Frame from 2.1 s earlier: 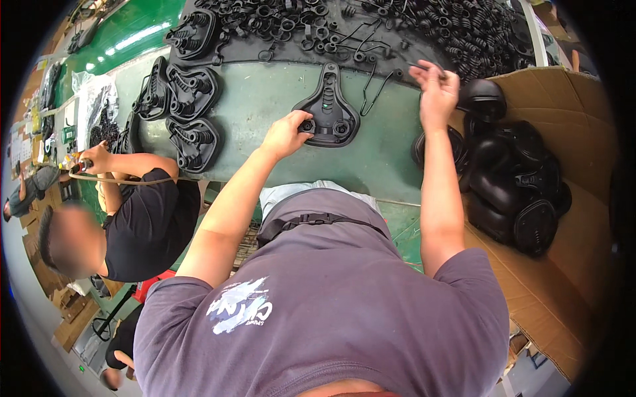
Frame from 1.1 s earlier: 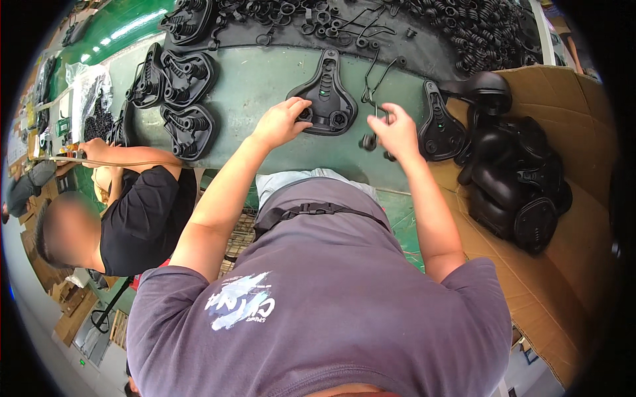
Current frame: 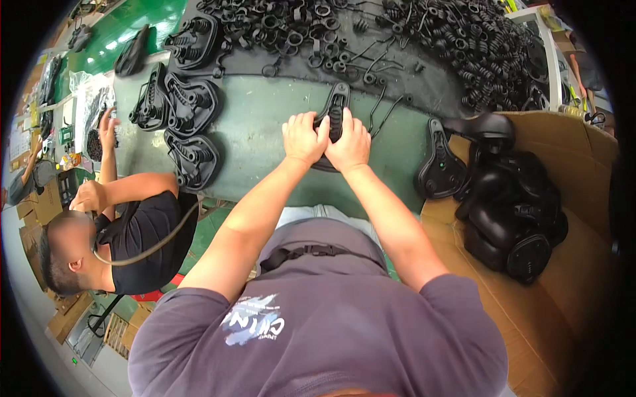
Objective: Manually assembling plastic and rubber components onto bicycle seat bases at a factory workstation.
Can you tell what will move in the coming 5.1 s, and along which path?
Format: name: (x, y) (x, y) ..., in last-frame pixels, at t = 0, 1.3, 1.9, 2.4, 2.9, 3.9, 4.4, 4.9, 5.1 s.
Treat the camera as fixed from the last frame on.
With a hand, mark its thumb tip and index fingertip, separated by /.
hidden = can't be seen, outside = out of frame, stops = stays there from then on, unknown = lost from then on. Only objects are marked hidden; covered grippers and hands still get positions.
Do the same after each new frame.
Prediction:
black bicycle seat base: (332, 129) (140, 97) (156, 95) stops
black bicycle seat base: (441, 165) (428, 158) (324, 151) (315, 144) stops
bent wire seat rail: (386, 111) (386, 111) (386, 111) (386, 111) (386, 111) (386, 111) (383, 113) (386, 152) (386, 151)
pair of black coil springs: hidden hidden hidden (377, 33) (365, 53) (313, 165) stops
left hand: (330, 120)/(315, 112) (152, 120)/(153, 124) (298, 126)/(291, 110) (307, 137)/(307, 116) (317, 128)/(312, 109) (302, 173)/(302, 167) (280, 78)/(267, 65) (263, 140)/(265, 133) (266, 127)/(280, 110)
right hand: (324, 128)/(349, 106) (430, 160)/(450, 151) (337, 129)/(344, 126) (357, 37)/(365, 19) (355, 62)/(360, 47) (322, 163)/(326, 158) (376, 141)/(368, 122) (399, 144)/(407, 141) (385, 183)/(395, 170)

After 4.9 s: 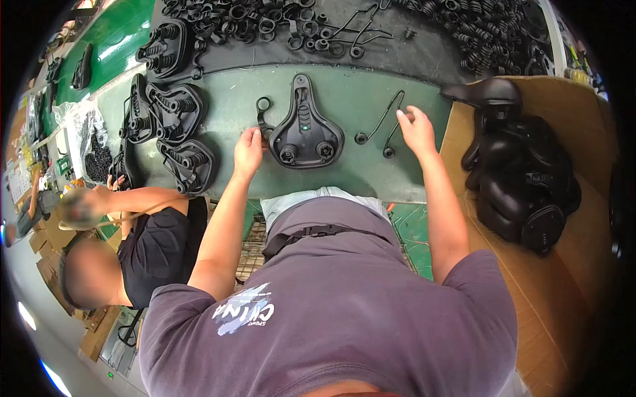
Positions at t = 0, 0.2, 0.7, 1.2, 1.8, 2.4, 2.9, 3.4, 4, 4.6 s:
black bicycle seat base: (305, 129) (305, 129) (305, 129) (305, 129) (304, 133) (304, 114) (271, 119) (127, 122) (131, 111) (131, 111)
black bicycle seat base: (489, 94) (489, 94) (489, 94) (489, 94) (489, 94) (489, 94) (489, 94) (489, 94) (494, 99) (337, 123)
bent wire seat rail: (384, 125) (384, 124) (381, 132) (366, 128) (303, 108) (304, 100) hidden hidden hidden hidden
black double-ring plastic strap: (263, 117) (265, 127) (253, 113) (291, 151) (305, 148) hidden hidden hidden hidden hidden
left hand: (254, 132)/(254, 125) (253, 120)/(264, 99) (249, 134)/(238, 119) (290, 164)/(286, 143) (291, 162)/(289, 141) (300, 116)/(286, 112) (278, 147)/(281, 143) (148, 136)/(138, 146) (134, 113)/(126, 117) (310, 138)/(297, 126)
right hand: (397, 116)/(405, 110) (387, 157)/(396, 142) (384, 162)/(398, 144) (361, 121)/(364, 117) (298, 118)/(312, 104) (297, 118)/(314, 97) (274, 125)/(292, 100) (344, 87)/(346, 73) (481, 88)/(488, 78) (470, 132)/(475, 126)

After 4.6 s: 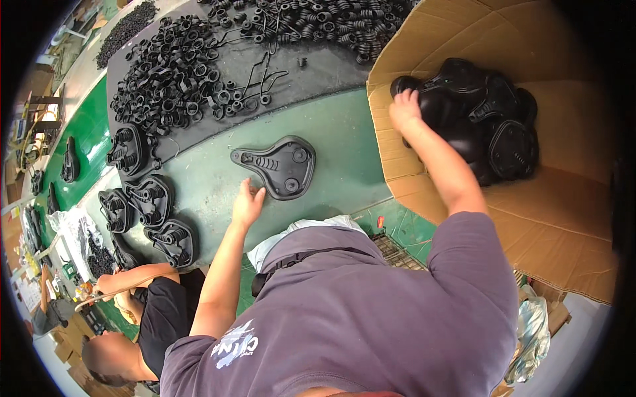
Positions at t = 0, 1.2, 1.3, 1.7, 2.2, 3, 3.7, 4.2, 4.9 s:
black bicycle seat base: (279, 166) (262, 176) (262, 176) (260, 172) (260, 172) (260, 172) (255, 172) (251, 176) (248, 170)
black bicycle seat base: (407, 91) (312, 158) (312, 158) (312, 158) (312, 158) (311, 159) (322, 157) stops
bent wire seat rail: hidden hidden hidden hidden (262, 83) (262, 83) (262, 83) (261, 84) (294, 138)
black double-ring plastic strap: hidden hidden hidden hidden hidden hidden (213, 179) (228, 182) (214, 166)
pair of black coil springs: hidden (362, 46) (355, 47) (266, 118) (246, 196) (227, 179) (227, 179) (227, 179) (239, 187)
left hand: (262, 187)/(249, 182) (242, 182)/(237, 169) (242, 184)/(236, 171) (269, 171)/(253, 146) (253, 203)/(247, 187) (227, 124)/(212, 115) (218, 195)/(207, 186) (222, 197)/(213, 180) (247, 187)/(239, 181)
right hand: (394, 113)/(397, 105) (350, 59)/(364, 50) (356, 58)/(364, 50) (279, 135)/(285, 120) (276, 192)/(276, 185) (294, 166)/(296, 131) (258, 158)/(252, 140) (262, 96)/(269, 90) (259, 182)/(254, 169)

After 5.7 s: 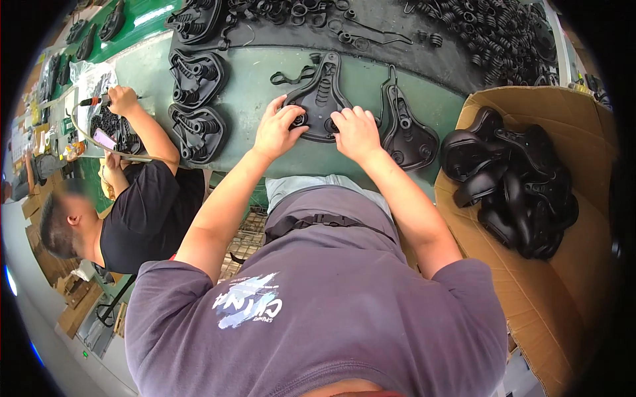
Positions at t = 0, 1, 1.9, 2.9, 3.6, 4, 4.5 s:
black bicycle seat base: (321, 101) (321, 101) (321, 97) (277, 96) (144, 73) (155, 66) (155, 66)
black bicycle seat base: (407, 132) (407, 132) (407, 132) (407, 132) (398, 138) (361, 125) (344, 117)
bent wire seat rail: (389, 99) (369, 96) (329, 89) hidden hidden hidden hidden
black double-ring plastic strap: (292, 75) (319, 122) (312, 114) hidden hidden hidden hidden
left hand: (302, 127)/(303, 110) (302, 130)/(306, 109) (313, 123)/(306, 98) (284, 115)/(283, 110) (177, 95)/(164, 97) (157, 82)/(155, 86) (333, 109)/(325, 91)
right hand: (339, 135)/(335, 118) (380, 96)/(384, 81) (327, 88)/(337, 72) (291, 90)/(307, 73) (416, 137)/(426, 124) (377, 121)/(383, 115) (426, 50)/(432, 39)

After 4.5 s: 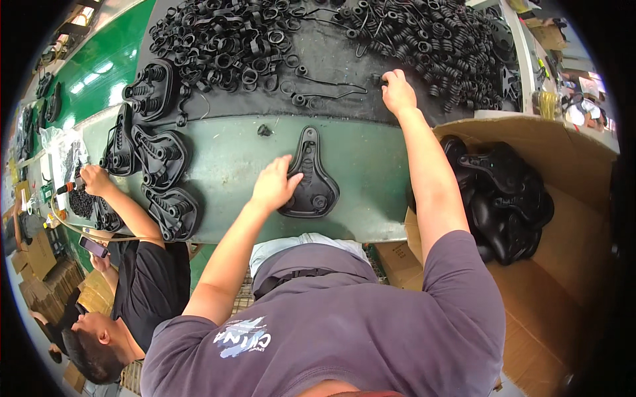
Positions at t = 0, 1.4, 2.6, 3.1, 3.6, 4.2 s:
bent wire seat rail: (330, 89) (330, 89) (331, 88) (357, 117) (360, 166) (338, 141)
black double-ring plastic strap: hidden hidden (299, 99) (305, 131) (304, 189) (309, 190)
pair of black coil springs: (384, 80) (351, 127) (310, 193) stops
left hand: (297, 174)/(287, 156) (299, 184)/(298, 166) (282, 100)/(285, 94) (298, 146)/(298, 137) (289, 198)/(293, 178) (292, 200)/(294, 181)
right hand: (383, 88)/(388, 75) (345, 129)/(346, 115) (347, 93)/(346, 97) (387, 97)/(380, 100) (353, 175)/(373, 153) (337, 130)/(332, 130)

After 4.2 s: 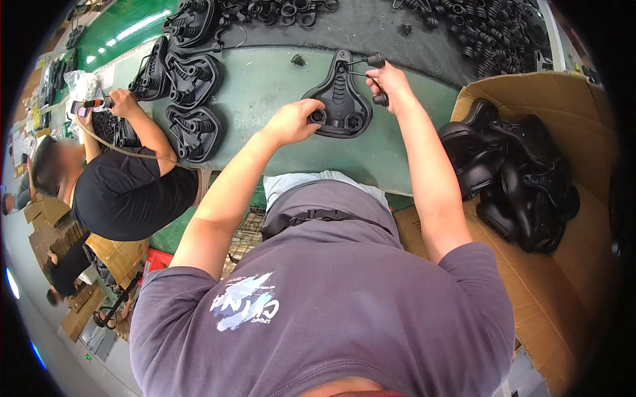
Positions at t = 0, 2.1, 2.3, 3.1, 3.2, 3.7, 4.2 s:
black bicycle seat base: (339, 101) (159, 66) (146, 65) (152, 65) stops
black bicycle seat base: hidden hidden (452, 138) (388, 115) (388, 115) (370, 117) (301, 113)
black bicycle seat base: hidden hidden hidden hidden (454, 163) (433, 166) (368, 148)
black bicycle seat base: hidden hidden hidden (513, 132) (505, 116) stops
left hand: (315, 128)/(320, 109) (169, 71)/(172, 78) (148, 80)/(154, 82) (342, 112)/(330, 97) (351, 113)/(333, 99) (347, 114)/(339, 91) (277, 103)/(283, 88)
right hand: (367, 64)/(362, 67) (405, 104)/(410, 91) (443, 129)/(463, 117) (478, 117)/(492, 121) (485, 135)/(495, 146) (423, 136)/(435, 130) (357, 115)/(358, 106)

